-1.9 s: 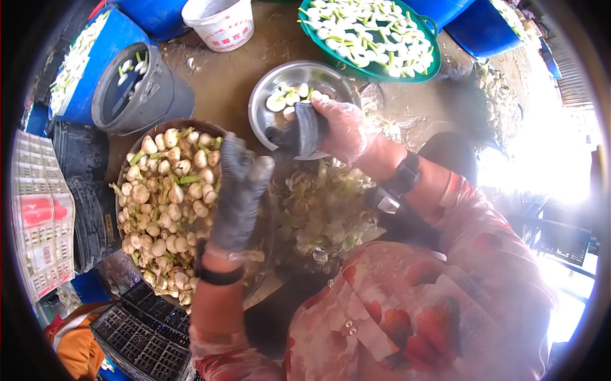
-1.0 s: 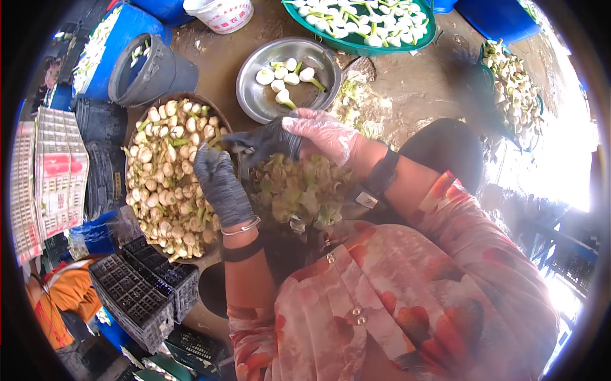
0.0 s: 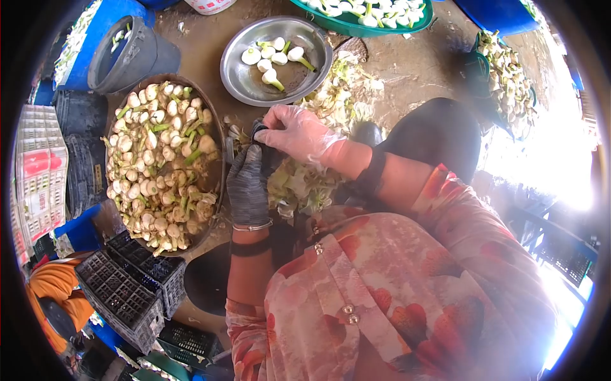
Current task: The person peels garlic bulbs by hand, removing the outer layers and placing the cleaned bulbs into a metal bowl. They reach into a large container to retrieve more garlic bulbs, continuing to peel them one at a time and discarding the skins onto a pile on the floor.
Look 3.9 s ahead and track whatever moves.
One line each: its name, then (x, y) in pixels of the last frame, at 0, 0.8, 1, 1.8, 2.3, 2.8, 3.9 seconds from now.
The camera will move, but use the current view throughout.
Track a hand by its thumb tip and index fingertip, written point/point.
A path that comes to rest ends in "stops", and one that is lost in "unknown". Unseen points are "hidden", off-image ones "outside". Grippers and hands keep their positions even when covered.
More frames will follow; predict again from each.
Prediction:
gray knit work glove: (261, 138) (263, 145) (271, 132) (272, 120) (287, 126) (261, 139) (255, 154)
left hand: (257, 146)/(264, 138) (261, 150)/(261, 145) (287, 161)/(284, 154) (295, 157)/(288, 159) (331, 171)/(324, 172) (223, 152)/(244, 131) (266, 148)/(254, 151)
right hand: (260, 138)/(272, 135) (283, 169)/(278, 162) (283, 127)/(268, 122) (263, 120)/(256, 122) (267, 148)/(249, 132) (240, 145)/(239, 139) (266, 135)/(277, 133)

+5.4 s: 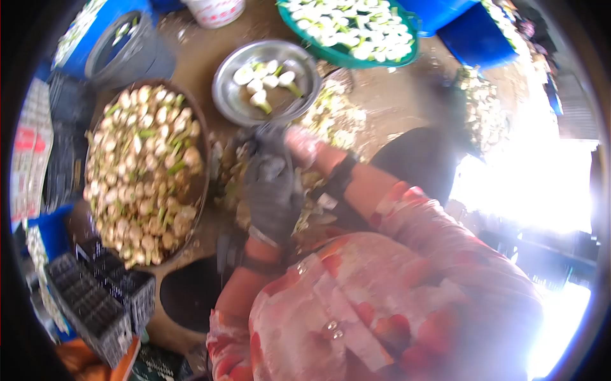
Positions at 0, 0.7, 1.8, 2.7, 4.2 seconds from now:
gray knit work glove: (267, 140) (269, 139) (254, 138) (265, 161) hidden
left hand: (297, 180)/(288, 177) (312, 185)/(304, 179) (285, 169)/(264, 164) (320, 206)/(313, 204) (230, 159)/(202, 137)
right hand: (260, 149)/(248, 140) (251, 123)/(229, 121) (241, 139)/(220, 127) (230, 164)/(238, 135) (264, 99)/(230, 126)

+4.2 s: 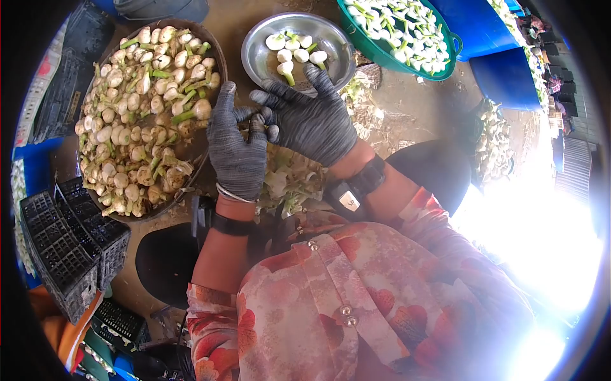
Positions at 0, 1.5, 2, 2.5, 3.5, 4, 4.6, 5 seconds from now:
large garlic bulb with green stalk: hidden hidden hidden hidden hidden hidden (244, 129) (264, 133)
left hand: (259, 118)/(236, 86) (256, 122)/(243, 105) (316, 139)/(289, 99) (297, 121)/(291, 95) (211, 111)/(192, 100) (205, 124)/(190, 105) (237, 135)/(230, 118) (266, 144)/(255, 119)
right hand: (317, 66)/(272, 83) (308, 54)/(278, 46) (287, 74)/(286, 73) (273, 108)/(272, 83) (285, 82)/(280, 105) (275, 112)/(279, 108) (266, 121)/(261, 110) (289, 116)/(288, 114)

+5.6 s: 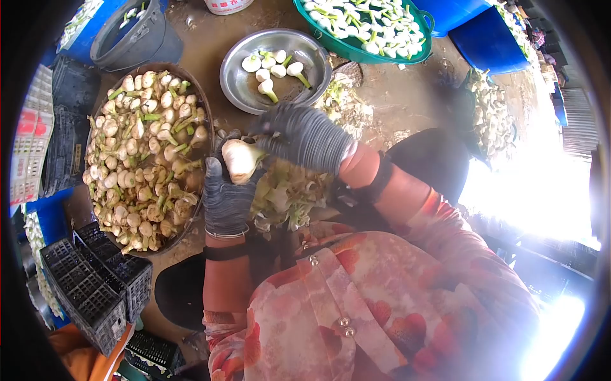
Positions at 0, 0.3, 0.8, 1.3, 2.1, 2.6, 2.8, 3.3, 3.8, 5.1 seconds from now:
large garlic bulb with green stalk: (240, 159) (247, 163) (247, 166) (252, 154) (245, 156) (249, 161) (249, 160) (246, 145) (259, 131) (292, 64)
left hand: (254, 160)/(237, 136) (261, 166)/(242, 136) (259, 171)/(242, 139) (263, 167)/(247, 138) (245, 164)/(217, 133) (263, 169)/(221, 129) (260, 173)/(227, 126) (207, 144)/(202, 130) (225, 156)/(192, 133) (214, 175)/(206, 161)
right hand: (263, 137)/(257, 125) (264, 150)/(263, 140) (260, 157)/(252, 142) (254, 158)/(257, 135) (250, 139)/(244, 130) (258, 142)/(263, 139) (282, 147)/(289, 141) (251, 178)/(244, 182) (251, 163)/(249, 152) (189, 129)/(189, 119)

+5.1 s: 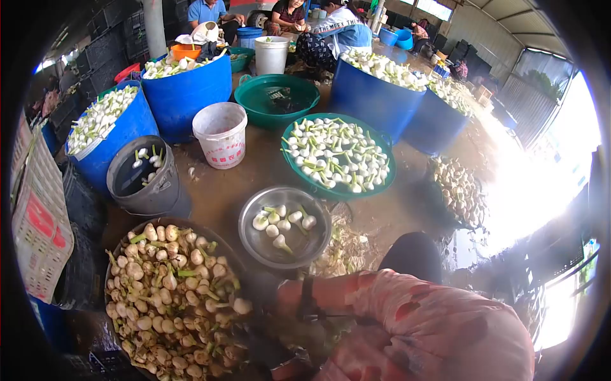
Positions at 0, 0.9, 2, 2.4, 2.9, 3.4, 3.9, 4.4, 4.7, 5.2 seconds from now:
garlic bulb with thin green stalk: (243, 306) (297, 293) (309, 305) (313, 307) (307, 308) (281, 311) (314, 242) hidden hidden hidden
left hand: (266, 322)/(256, 312) (301, 301)/(291, 290) (318, 307)/(300, 287) (321, 307)/(302, 286) (321, 307)/(312, 292) (282, 308)/(272, 298) (285, 305)/(283, 297) (254, 318)/(250, 309) (238, 337)/(235, 330) (276, 319)/(276, 312)
right hand: (237, 287)/(234, 278) (312, 288)/(312, 285) (319, 293)/(313, 290) (323, 300)/(316, 294) (323, 302)/(319, 296) (322, 321)/(305, 299) (324, 230)/(315, 223) (229, 285)/(223, 278) (229, 285)/(223, 281) (272, 296)/(264, 292)

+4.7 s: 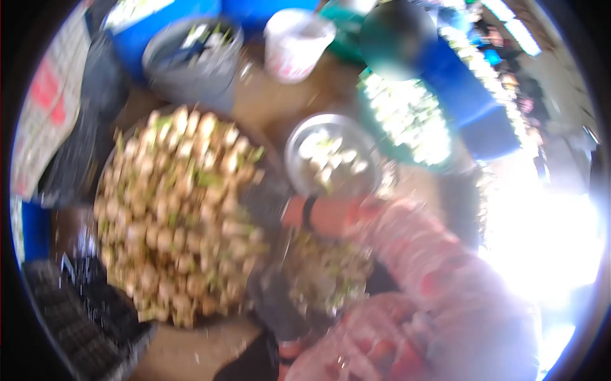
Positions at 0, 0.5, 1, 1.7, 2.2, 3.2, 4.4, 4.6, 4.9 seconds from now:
garlic bulb with green stalk: hidden (312, 253) (340, 257) (348, 262) (359, 266) (314, 269) hidden hidden hidden
brown-skinned garlic bulb: hidden hidden hidden hidden hidden hidden hidden (293, 227) (328, 243)
left hand: (264, 281)/(259, 269) (315, 268)/(316, 259) (347, 265)/(331, 248) (361, 264)/(348, 249) (375, 279)/(356, 255) (326, 265)/(311, 251) (285, 267)/(269, 253) (293, 259)/(282, 244) (332, 256)/(324, 241)
right hand: (257, 207)/(251, 200) (319, 239)/(313, 231) (375, 254)/(371, 245) (376, 230)/(374, 225) (372, 258)/(370, 251) (358, 305)/(347, 287) (255, 218)/(251, 207) (295, 204)/(287, 204) (334, 233)/(331, 226)

